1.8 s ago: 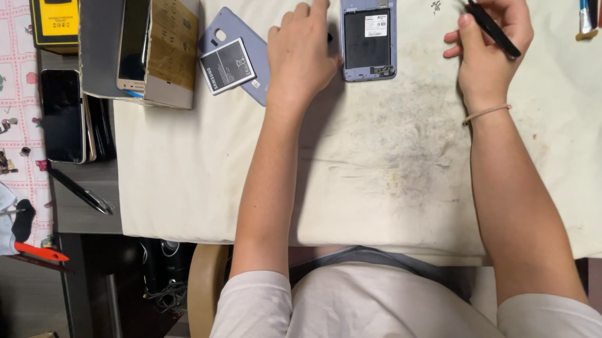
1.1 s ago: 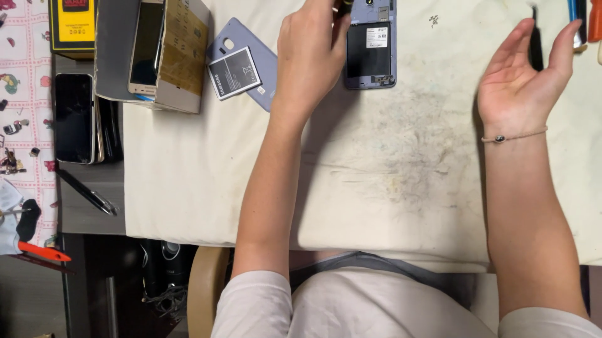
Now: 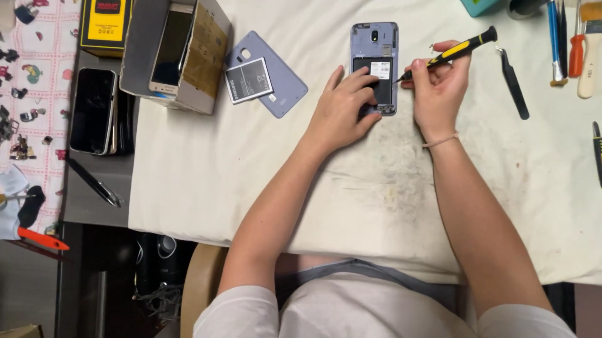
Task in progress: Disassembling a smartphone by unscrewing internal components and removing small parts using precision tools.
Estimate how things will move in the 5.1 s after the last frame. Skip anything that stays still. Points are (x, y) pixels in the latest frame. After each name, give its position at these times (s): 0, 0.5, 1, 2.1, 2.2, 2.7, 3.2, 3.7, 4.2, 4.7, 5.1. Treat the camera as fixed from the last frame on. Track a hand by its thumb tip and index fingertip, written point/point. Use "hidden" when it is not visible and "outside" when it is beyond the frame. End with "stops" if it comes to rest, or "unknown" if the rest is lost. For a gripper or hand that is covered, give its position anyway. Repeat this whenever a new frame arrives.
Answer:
black and yellow screwdriver: (450, 54) (445, 61) (408, 67) (433, 67) (429, 64) (416, 78) (409, 71) (402, 63) (401, 64) (413, 70) (410, 61)
left hand: (378, 120)/(372, 110) (377, 119)/(370, 115) (378, 120)/(370, 115) (376, 118)/(368, 115) (375, 118)/(369, 114) (413, 66)/(427, 57) (403, 62)/(419, 42) (375, 77)/(409, 36) (371, 83)/(413, 42) (378, 92)/(434, 49) (383, 79)/(428, 40)
right hand: (415, 65)/(432, 56) (414, 68)/(429, 62) (394, 82)/(430, 47) (418, 66)/(462, 50) (425, 65)/(461, 48) (403, 74)/(418, 73) (403, 78)/(411, 80) (389, 83)/(394, 76) (395, 87)/(401, 77) (398, 87)/(408, 70) (391, 80)/(404, 71)

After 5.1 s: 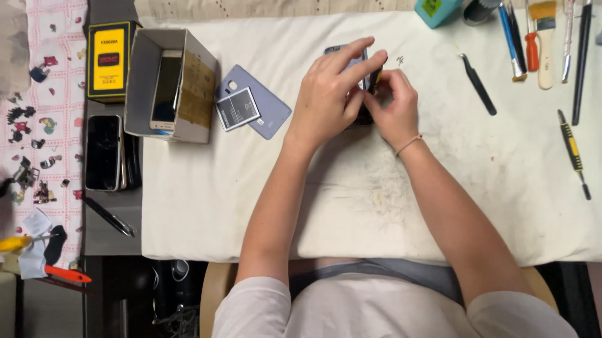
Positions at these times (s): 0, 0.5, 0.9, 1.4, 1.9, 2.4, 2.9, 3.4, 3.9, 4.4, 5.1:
black and yellow screwdriver: (374, 75) (381, 79) (371, 81) (369, 78) (373, 76) (373, 80) (369, 83) (377, 78) (378, 76) (370, 78) (352, 86)
left hand: (352, 94)/(383, 58) (372, 87)/(393, 62) (369, 75)/(377, 67) (373, 78)/(372, 78) (375, 80)/(379, 68) (378, 83)/(379, 67) (376, 83)/(379, 70) (372, 78)/(378, 74) (372, 78)/(375, 77) (366, 78)/(367, 80) (349, 62)/(347, 62)
right hand: (362, 92)/(374, 83) (370, 100)/(375, 86) (364, 97)/(372, 80) (370, 94)/(370, 82) (372, 93)/(379, 73) (373, 87)/(383, 85) (367, 92)/(379, 84) (369, 98)/(375, 80) (370, 98)/(373, 85) (361, 98)/(373, 75) (475, 75)/(493, 58)

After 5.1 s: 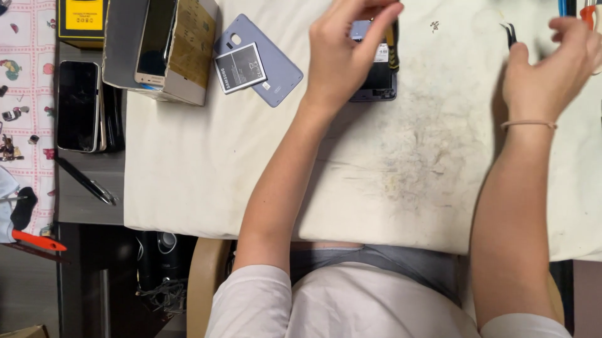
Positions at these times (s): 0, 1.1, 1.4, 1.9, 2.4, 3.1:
black curved tweezers: (512, 39) (458, 75) (433, 82) stops
black and yellow screwdriver: (393, 42) (337, 113) stops
left hand: (392, 11)/(388, 11) (377, 110)/(365, 18) (377, 111)/(364, 18) (379, 110)/(367, 21) (379, 109)/(368, 23) (378, 108)/(369, 37)
right hand: (519, 50)/(546, 30) (437, 69)/(449, 73) (420, 81)/(428, 79) (421, 82)/(425, 83) stops

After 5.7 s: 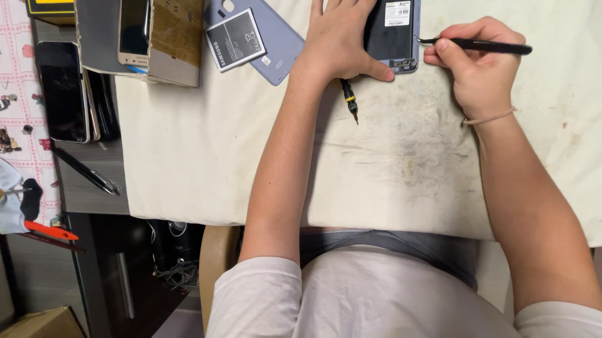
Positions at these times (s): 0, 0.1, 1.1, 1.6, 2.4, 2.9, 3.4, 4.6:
black curved tweezers: (478, 45) (472, 51) outside outside (525, 15) stops
black and yellow screwdriver: (347, 89) (347, 89) (347, 89) (342, 72) (322, 52) (307, 12) (291, 51) (291, 51)
opened lavender smartphone: (392, 24) (392, 24) (392, 24) (392, 24) (392, 24) (392, 24) (392, 24) (360, 52)
right hand: (438, 36)/(444, 39) (434, 41)/(444, 42) outside outside (455, 140)/(434, 95) outside outside (587, 263)/(564, 296)

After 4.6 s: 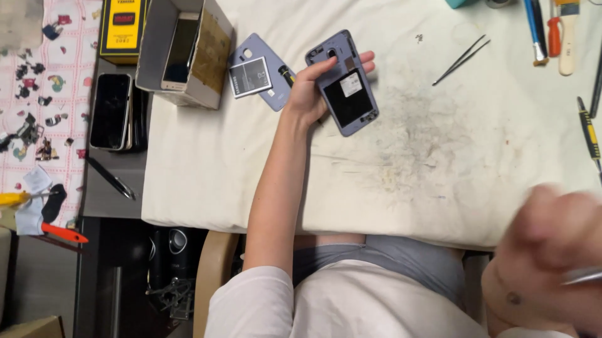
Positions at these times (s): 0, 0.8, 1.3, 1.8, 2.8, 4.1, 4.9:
small brush with clear pink handle: (583, 276) (374, 64) (363, 70) (351, 84) (342, 87) (353, 81) (348, 89)
left hand: (336, 57)/(362, 52) (314, 54)/(356, 42) (320, 56)/(355, 39) (316, 60)/(351, 41) (313, 60)/(344, 40) stops
right hand: (519, 226)/(507, 257) (364, 54)/(370, 56) (361, 67)/(356, 63) (350, 81)/(345, 80) (339, 89)/(337, 87) (348, 78)/(347, 80) (344, 89)/(343, 90)

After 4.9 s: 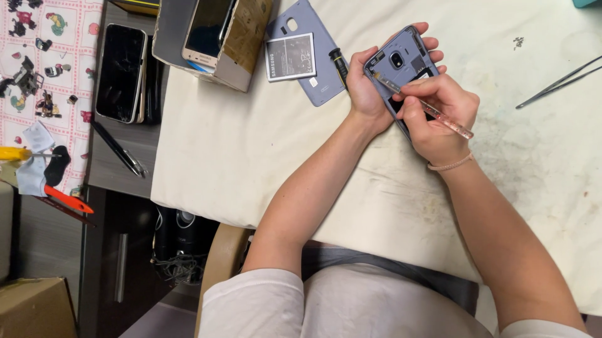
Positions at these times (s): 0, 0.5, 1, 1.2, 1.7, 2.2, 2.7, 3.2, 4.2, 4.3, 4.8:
small brush with clear pink handle: (424, 106) (434, 100) (438, 101) (437, 102) (429, 112) (444, 103) (449, 101) (436, 109) (445, 99) (452, 97) (456, 104)
right hand: (410, 95)/(408, 95) (420, 88)/(419, 88) (427, 87)/(422, 88) (422, 91)/(419, 92) (416, 102)/(409, 103) (431, 88)/(426, 89) (437, 89)/(429, 88) (423, 99)/(415, 99) (434, 88)/(427, 88) (438, 85)/(431, 85) (439, 95)/(431, 94)

